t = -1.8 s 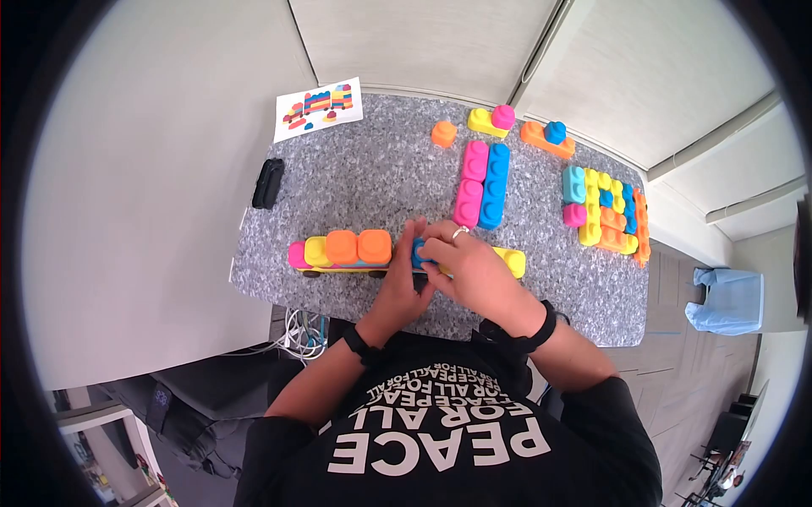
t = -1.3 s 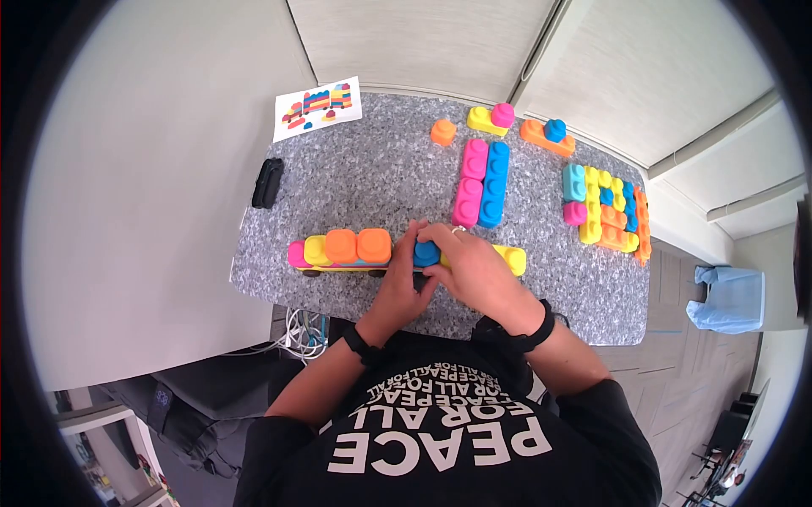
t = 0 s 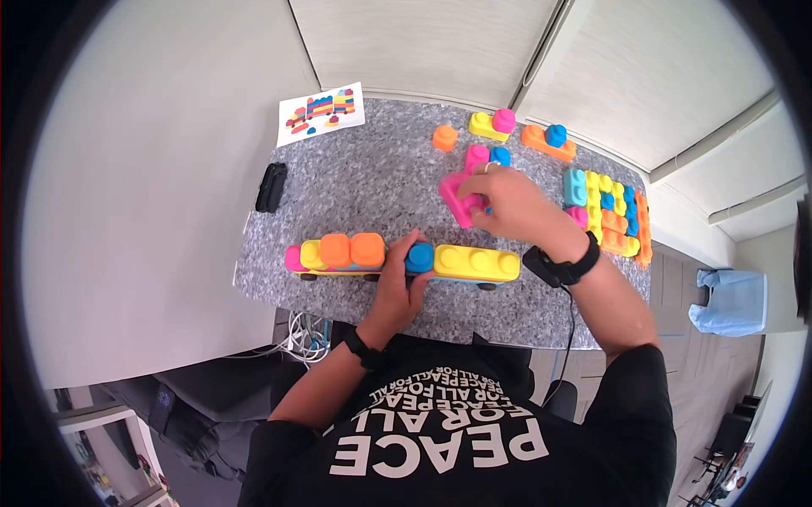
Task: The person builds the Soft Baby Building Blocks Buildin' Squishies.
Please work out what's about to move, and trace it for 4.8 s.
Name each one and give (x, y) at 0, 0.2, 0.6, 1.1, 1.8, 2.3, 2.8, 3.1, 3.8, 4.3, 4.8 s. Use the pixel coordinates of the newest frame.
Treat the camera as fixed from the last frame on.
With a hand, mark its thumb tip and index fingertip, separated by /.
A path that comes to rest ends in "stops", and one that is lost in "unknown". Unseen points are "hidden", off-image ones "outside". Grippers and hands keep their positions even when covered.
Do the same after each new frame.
pink two-stud block: (459, 199) (433, 226) (429, 252) (433, 254) (426, 254) (426, 255) (425, 255) (425, 254) (426, 254) (426, 255) (426, 267)
pink two-stud block: (476, 158) (476, 158) (476, 158) (476, 158) (469, 169) (491, 255) (489, 260) (490, 262) (491, 261) (491, 261) (484, 271)
long blue four-stud block: (500, 165) (500, 165) (500, 165) (500, 165) (500, 165) (500, 165) (500, 165) (500, 165) (497, 189) (505, 193) (461, 245)
left hand: (429, 272)/(414, 232) (431, 272)/(407, 229) (429, 271)/(394, 227) (430, 273)/(403, 229) (437, 277)/(400, 229) (436, 276)/(399, 229) (438, 277)/(400, 230) (436, 277)/(401, 229) (436, 276)/(399, 228) (435, 277)/(395, 228) (434, 280)/(382, 233)
right hand: (477, 213)/(464, 200) (473, 235)/(453, 222) (456, 271)/(442, 255) (474, 232)/(469, 202) (496, 182)/(483, 166) (509, 270)/(501, 258) (480, 284)/(493, 259) (473, 283)/(488, 243) (497, 228)/(505, 199) (531, 224)/(534, 212) (507, 262)/(500, 249)

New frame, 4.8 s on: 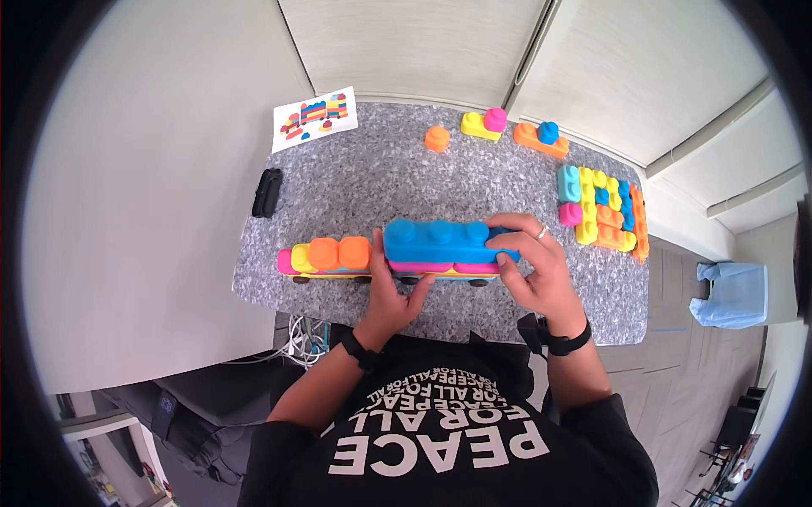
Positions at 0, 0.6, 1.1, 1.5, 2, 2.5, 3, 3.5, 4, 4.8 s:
block train engine with yellow wheeled base: (326, 259) (326, 259) (326, 259) (326, 259) (326, 259) (319, 258) (294, 260) (292, 261) (303, 261) (296, 263)
block train car with light blue wheeled base: (452, 276) (449, 277) (449, 276) (435, 277) (456, 277) (460, 278) (436, 275) (434, 275) (449, 277) (422, 274)
pink two-stud block: (477, 269) (463, 273) (475, 273) (477, 273) (479, 273) (470, 272) (461, 271) (452, 271) (468, 273) hidden
long blue four-stud block: (450, 242) (450, 248) (452, 248) (433, 250) (461, 250) (467, 252) (437, 249) (430, 250) (448, 252) (439, 241)
orange one-stud block: (436, 138) (436, 138) (436, 138) (436, 138) (436, 138) (436, 138) (436, 138) (436, 138) (454, 152) (400, 241)
left hand: (429, 280)/(376, 234) (430, 278)/(387, 234) (432, 277)/(390, 229) (431, 277)/(379, 227) (434, 282)/(383, 231) (446, 276)/(456, 232) (421, 273)/(423, 229) (419, 272)/(421, 228) (435, 275)/(442, 222) (410, 269)/(412, 196)
right hand: (499, 259)/(492, 246) (469, 279)/(489, 263) (462, 280)/(465, 237) (454, 287)/(432, 246) (493, 286)/(489, 230) (488, 278)/(486, 234) (463, 280)/(453, 235) (442, 174)/(430, 142) (456, 161)/(450, 147) (421, 279)/(401, 254)

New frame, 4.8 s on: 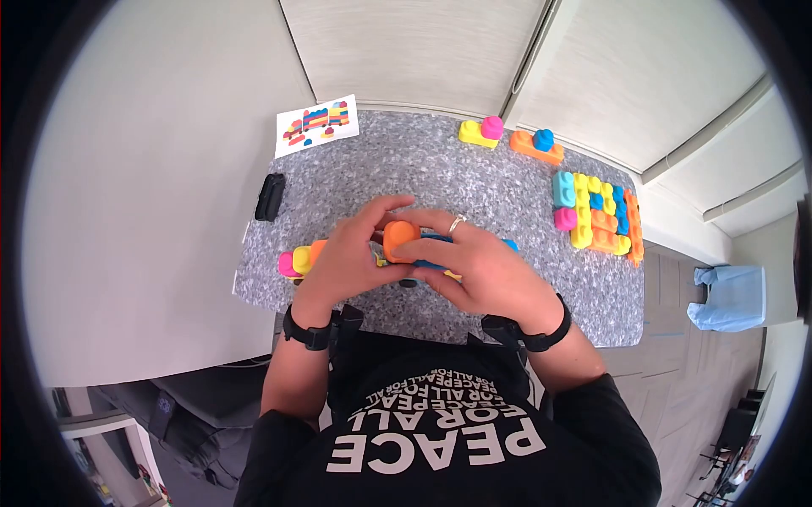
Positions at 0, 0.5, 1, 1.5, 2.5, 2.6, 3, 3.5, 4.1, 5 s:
block train engine with yellow wheeled base: (299, 261) (299, 261) (299, 261) (296, 260) (319, 239) (315, 235) (307, 214) (323, 222) stops
block train car with light blue wheeled base: (421, 274) (419, 274) (446, 278) (437, 257) (438, 235) (430, 224) (415, 195) (397, 193) stops
pink two-stud block: hidden hidden hidden (421, 245) hidden hidden hidden (366, 179) stops
pink two-stud block: hidden hidden hidden (458, 251) (453, 232) (443, 216) (424, 185) stops
long blue four-stud block: (438, 242) (435, 243) (454, 254) (449, 231) (434, 206) (425, 190) (415, 161) (398, 161) stops
orange one-stud block: (401, 240) (399, 238) (402, 243) (394, 213) (368, 181) (361, 167) (342, 143) stops
orange wheeled train base: (633, 228) (633, 228) (633, 228) (633, 228) (633, 228) (633, 228) (637, 227) (650, 221) (484, 271) (478, 273)
left hand: (410, 270)/(412, 199) (409, 270)/(416, 204) (412, 274)/(416, 220) (402, 246)/(409, 195) (421, 221)/(453, 193) (413, 207)/(443, 178) (397, 188)/(424, 148) (410, 248)/(402, 204) (436, 298)/(439, 244) (424, 292)/(432, 257)
right hand: (421, 278)/(402, 254) (416, 279)/(399, 257) (472, 278)/(472, 225) (475, 263)/(479, 218) (572, 240)/(587, 221) (573, 240)/(589, 222) (640, 249)/(650, 237) (641, 252)/(652, 244) (522, 296)/(516, 267) (525, 286)/(525, 253)

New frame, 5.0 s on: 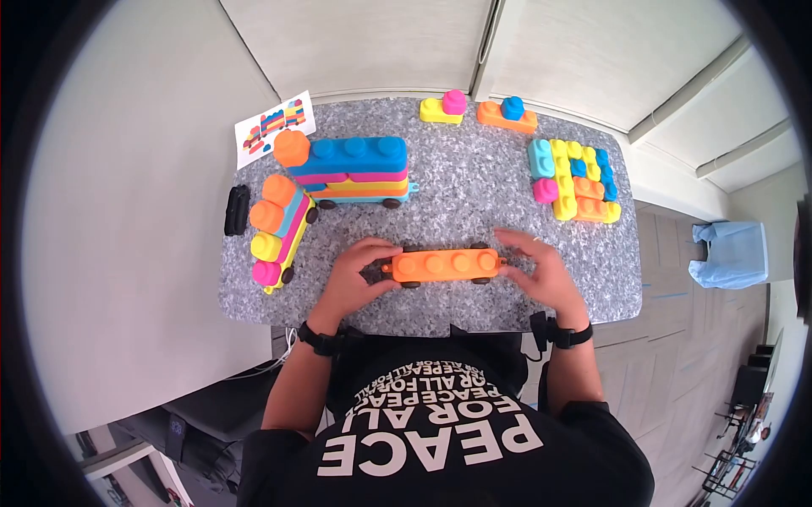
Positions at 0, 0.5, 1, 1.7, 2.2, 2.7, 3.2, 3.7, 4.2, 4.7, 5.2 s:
orange wheeled train base: (445, 265) (448, 266) (447, 266) (435, 279) (428, 280) (446, 278) (443, 278) (447, 277) (443, 278) (436, 280) (435, 280)
blue three-stud block: (606, 175) (606, 175) (620, 153) (432, 263) (430, 263) (436, 265) (432, 265) stops
yellow one-stud block: (610, 212) (610, 212) (610, 212) (610, 212) (610, 212) (610, 212) (615, 213) (496, 256) (487, 264) stops
right hand: (504, 270)/(501, 234) (621, 184)/(630, 176) (629, 177)/(635, 167) (470, 271)/(459, 256) (451, 280)/(451, 271) (550, 226)/(553, 204) (616, 223)/(619, 201) (500, 270)/(507, 242) (491, 280)/(496, 262) (471, 287)/(472, 248) (466, 289)/(467, 249)

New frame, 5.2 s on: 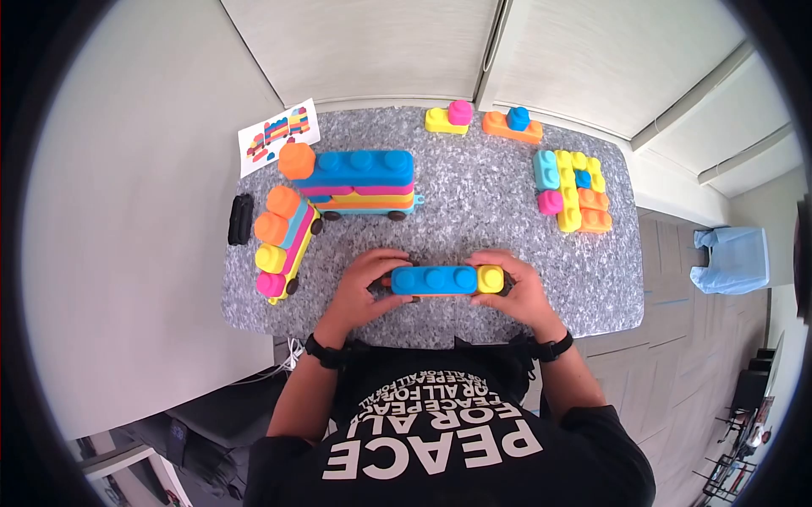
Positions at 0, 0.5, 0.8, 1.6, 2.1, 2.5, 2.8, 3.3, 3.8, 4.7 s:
blue three-stud block: (434, 280) (434, 280) (434, 279) (434, 279) (435, 279) (427, 280) (426, 280) (426, 280) (425, 280) (410, 291)
orange two-stud block: (595, 221) (595, 221) (595, 221) (595, 225) (571, 237) (481, 274) (480, 276) (480, 278) (480, 279) hidden
orange two-stud block: (593, 200) (593, 200) (593, 200) (593, 200) (593, 200) (593, 200) (593, 200) (593, 200) (594, 211) (415, 272)
right hand: (471, 302)/(472, 263) (469, 300)/(469, 266) (474, 296)/(476, 260) (601, 237)/(603, 218) (578, 257)/(582, 234) (490, 291)/(487, 273) (483, 296)/(487, 282) (532, 257)/(538, 231) (596, 226)/(603, 204) (435, 294)/(429, 274)

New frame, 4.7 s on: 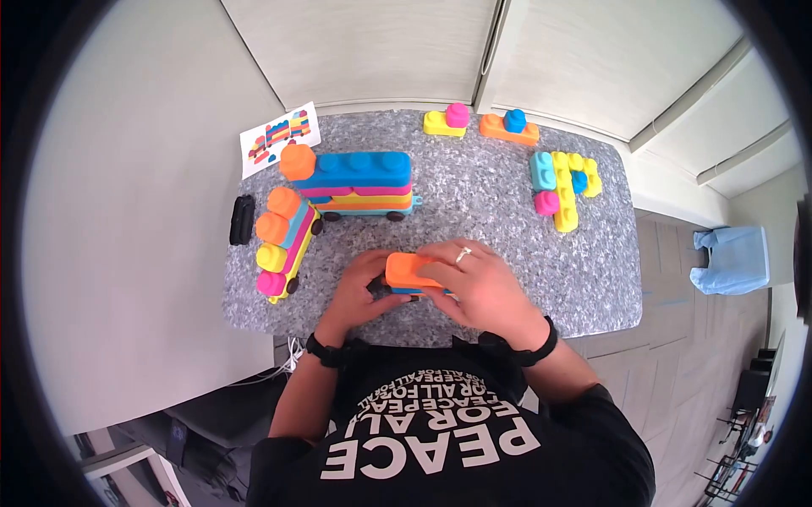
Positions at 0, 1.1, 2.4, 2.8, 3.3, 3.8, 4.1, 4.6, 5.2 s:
orange two-stud block: (412, 270) (419, 279) (417, 281) (417, 280) (416, 286) (416, 292) (415, 296) (415, 296) hidden
yellow two-stud block: (593, 177) (593, 177) (607, 179) (469, 238) (413, 274) stops
yellow one-stud block: (576, 162) (576, 162) (576, 162) (576, 162) (576, 162) (576, 162) (576, 162) (577, 159) (485, 258)
right hand: (433, 292)/(427, 272) (457, 299)/(451, 265) (603, 188)/(613, 179) (490, 263)/(489, 236) (429, 296)/(421, 279) (441, 299)/(433, 271) (571, 179)/(570, 156) (582, 159)/(576, 146) (499, 266)/(497, 244)

